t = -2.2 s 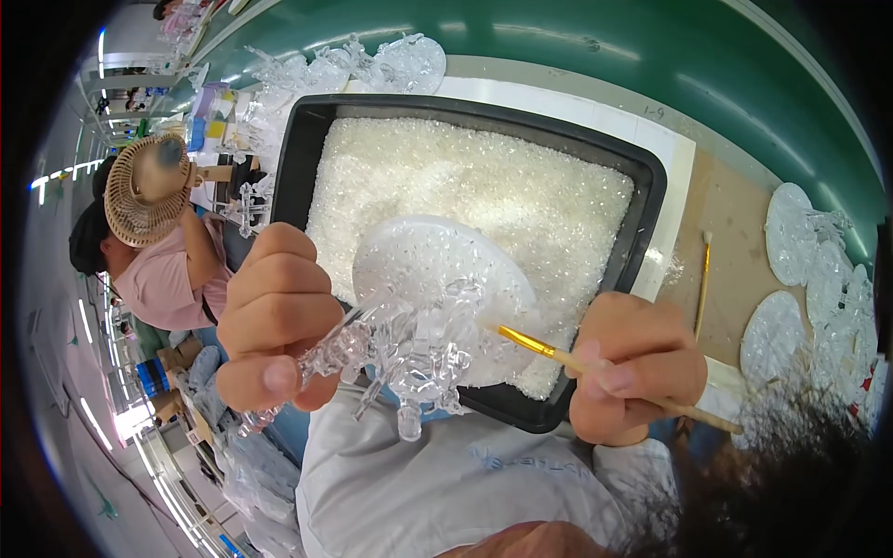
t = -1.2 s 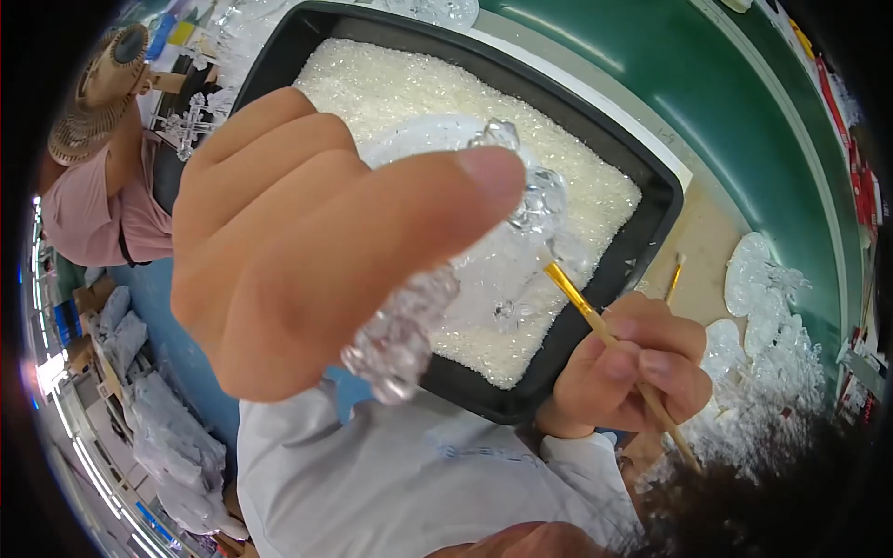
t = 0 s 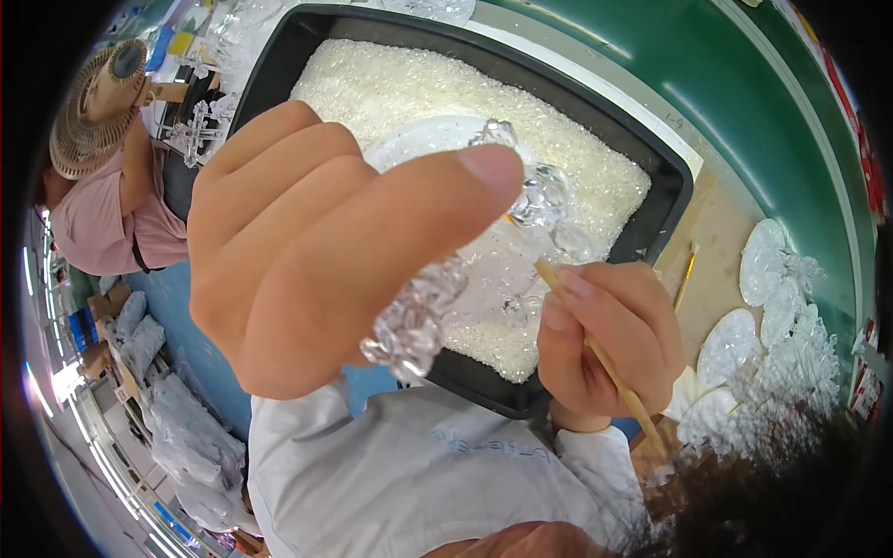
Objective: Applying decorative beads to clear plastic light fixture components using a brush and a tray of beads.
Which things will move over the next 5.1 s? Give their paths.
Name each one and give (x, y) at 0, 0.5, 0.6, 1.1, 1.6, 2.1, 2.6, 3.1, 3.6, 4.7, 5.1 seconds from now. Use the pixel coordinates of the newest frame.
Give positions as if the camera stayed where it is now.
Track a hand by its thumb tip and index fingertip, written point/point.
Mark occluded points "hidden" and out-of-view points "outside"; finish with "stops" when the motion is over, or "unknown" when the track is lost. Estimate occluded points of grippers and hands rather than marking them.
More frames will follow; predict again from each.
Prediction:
wooden brush with gold ferrule: (589, 339) (601, 331) (601, 335) (618, 360) (628, 390) (685, 407) (684, 378) (684, 371) (681, 374) (611, 358) (645, 347)
clear plastic ornament with oval base: (474, 244) (467, 235) (465, 231) (460, 229) (471, 220) outside (775, 101) stops
clear plastic ornament with oval base: (440, 8) (440, 8) (440, 8) (440, 8) (440, 8) (440, 8) (440, 8) outside (484, 6) (499, 104) (494, 134)
left hand: (473, 283)/(462, 115) (478, 268)/(451, 107) (475, 265)/(449, 107) (468, 267)/(434, 126) (453, 193)/(430, 83) outside outside outside outside (381, 112)/(446, 19) (419, 123)/(492, 40)
right hand: (554, 304)/(573, 286) (577, 313)/(602, 295) (572, 303)/(592, 284) (583, 329)/(636, 324) (614, 379)/(652, 382) (685, 407)/(721, 405) (686, 372)/(711, 355) (683, 347)/(711, 335) (678, 371)/(702, 351) (587, 355)/(620, 334) (601, 344)/(668, 349)

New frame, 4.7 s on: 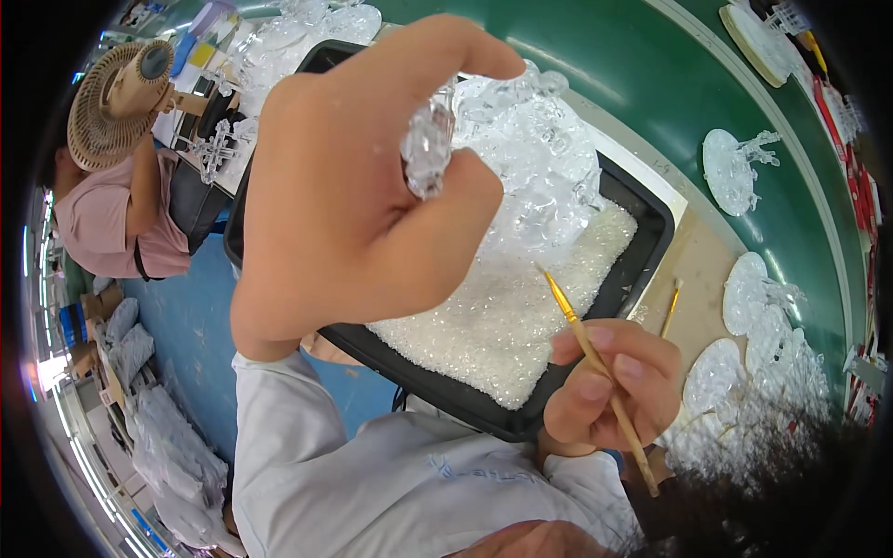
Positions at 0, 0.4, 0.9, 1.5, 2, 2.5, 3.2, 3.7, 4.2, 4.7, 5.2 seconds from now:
wooden brush with gold ferrule: (600, 377) (629, 367) (589, 360) (586, 362) (593, 372) (603, 362) (598, 362) (592, 355) (590, 353) (599, 363) (593, 363)
clear plastic ornament with oval base: (513, 165) (508, 189) (544, 179) (540, 188) (560, 270) (529, 268) (522, 246) (525, 263) (536, 271) (539, 270) (530, 270)
left hand: (420, 165)/(475, 86) (449, 177)/(513, 112) (469, 227)/(561, 189) (479, 225)/(561, 190) (460, 228)/(564, 192) (446, 235)/(553, 188) (460, 256)/(544, 166) (468, 238)/(552, 181) (479, 237)/(573, 190) (474, 230)/(586, 191) (463, 232)/(563, 194)
right hand: (579, 375)/(607, 356) (591, 367)/(648, 368) (539, 328)/(562, 319) (547, 329)/(549, 327) (556, 334)/(563, 330) (571, 327)/(580, 326) (570, 325)/(582, 321) (564, 313)/(570, 312) (563, 305)/(565, 309) (572, 320)/(579, 321) (563, 324)/(571, 328)

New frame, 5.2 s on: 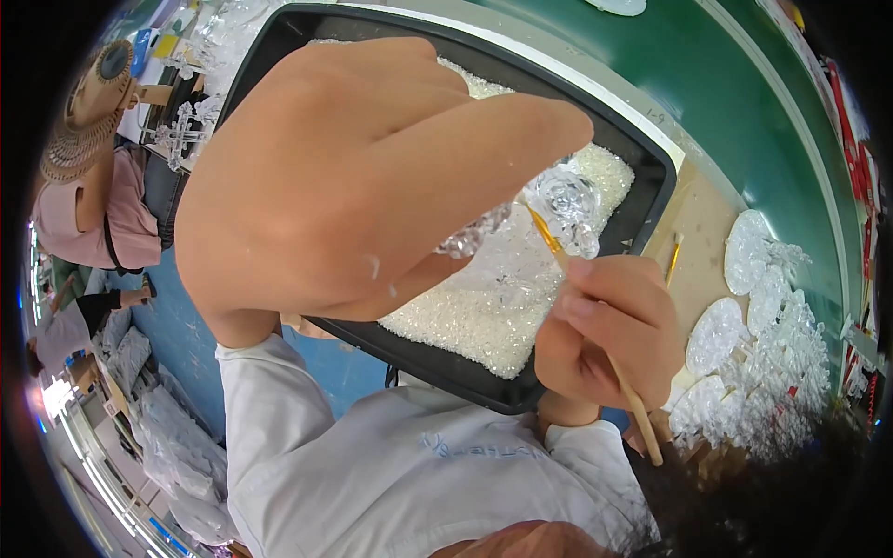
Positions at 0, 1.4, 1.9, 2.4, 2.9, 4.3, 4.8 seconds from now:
wooden brush with gold ferrule: (597, 328) (604, 334) (644, 359) (646, 337) (657, 347) (603, 357) (629, 376)
clear plastic ornament with oval base: (519, 223) (518, 206) (521, 183) (514, 209) (501, 213) (526, 194) (681, 236)
left hand: (436, 181)/(555, 126) (431, 186)/(530, 98) (408, 204)/(519, 83) (428, 260)/(507, 198) (355, 229)/(476, 180) (408, 211)/(469, 62) (422, 191)/(529, 54)
right hand: (560, 284)/(570, 287) (571, 308)/(586, 308) (617, 360)/(639, 363) (596, 339)/(636, 327) (620, 348)/(643, 339) (565, 332)/(576, 329) (591, 335)/(608, 336)

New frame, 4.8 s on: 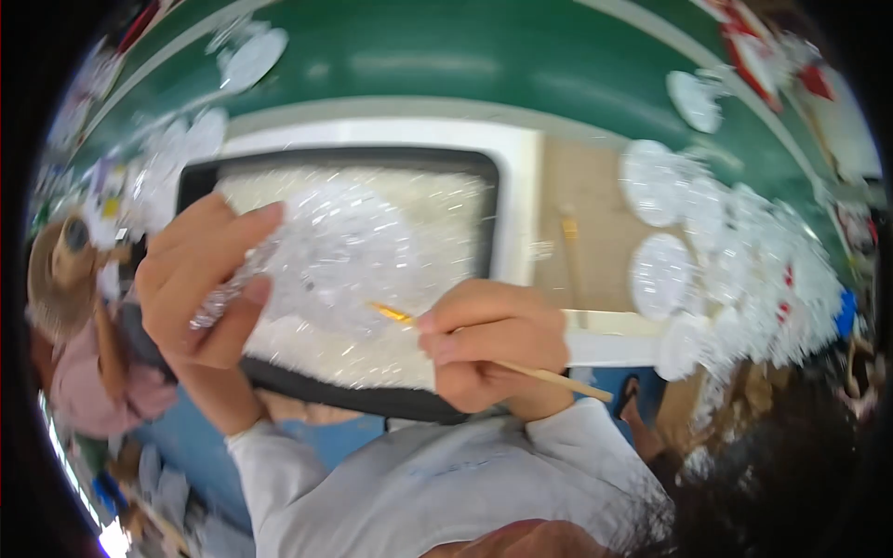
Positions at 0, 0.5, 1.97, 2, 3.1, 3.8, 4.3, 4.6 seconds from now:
wooden brush with gold ferrule: (488, 356) (783, 64) (385, 195) (388, 195) (457, 234) (349, 273) (444, 320) (405, 362)
clear plastic ornament with oval base: (324, 261) (526, 35) (565, 103) stops
clear plastic ornament with oval base: (696, 99) (696, 99) (415, 229) (411, 229) (410, 262) (356, 276) (328, 266) (296, 279)
left hand: (266, 289)/(267, 194) outside (345, 318)/(326, 217) (351, 318)/(335, 215) (343, 335)/(312, 268) (347, 316)/(323, 266) (251, 293)/(259, 227) (225, 284)/(255, 227)
right hand: (441, 335)/(439, 331) (776, 76)/(764, 61) (398, 215)/(408, 200) (402, 212)/(408, 199) (442, 276)/(415, 256) (335, 298)/(385, 290) (396, 272)/(378, 288) (369, 314)/(346, 316)

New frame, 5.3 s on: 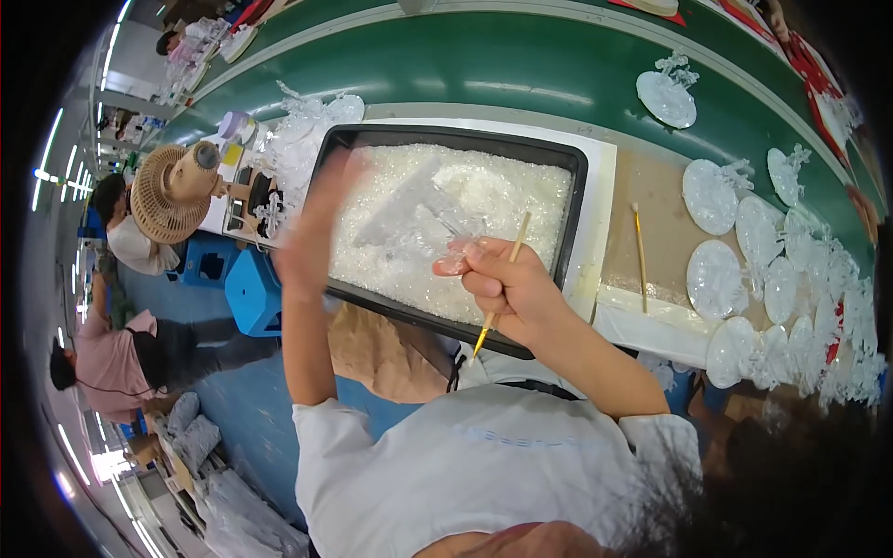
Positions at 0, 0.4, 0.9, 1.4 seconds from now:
wooden brush with gold ferrule: (502, 283) (506, 82) (710, 78) (772, 93)
clear plastic ornament with oval base: (414, 223) (363, 95) (390, 112) (402, 98)
left hand: (354, 202)/(374, 172) (362, 217)/(369, 208) (373, 215)/(376, 205) (394, 221)/(401, 190)
right hand: (471, 244)/(453, 254) (437, 83)/(446, 109) (369, 99)/(379, 96) (756, 120)/(740, 93)

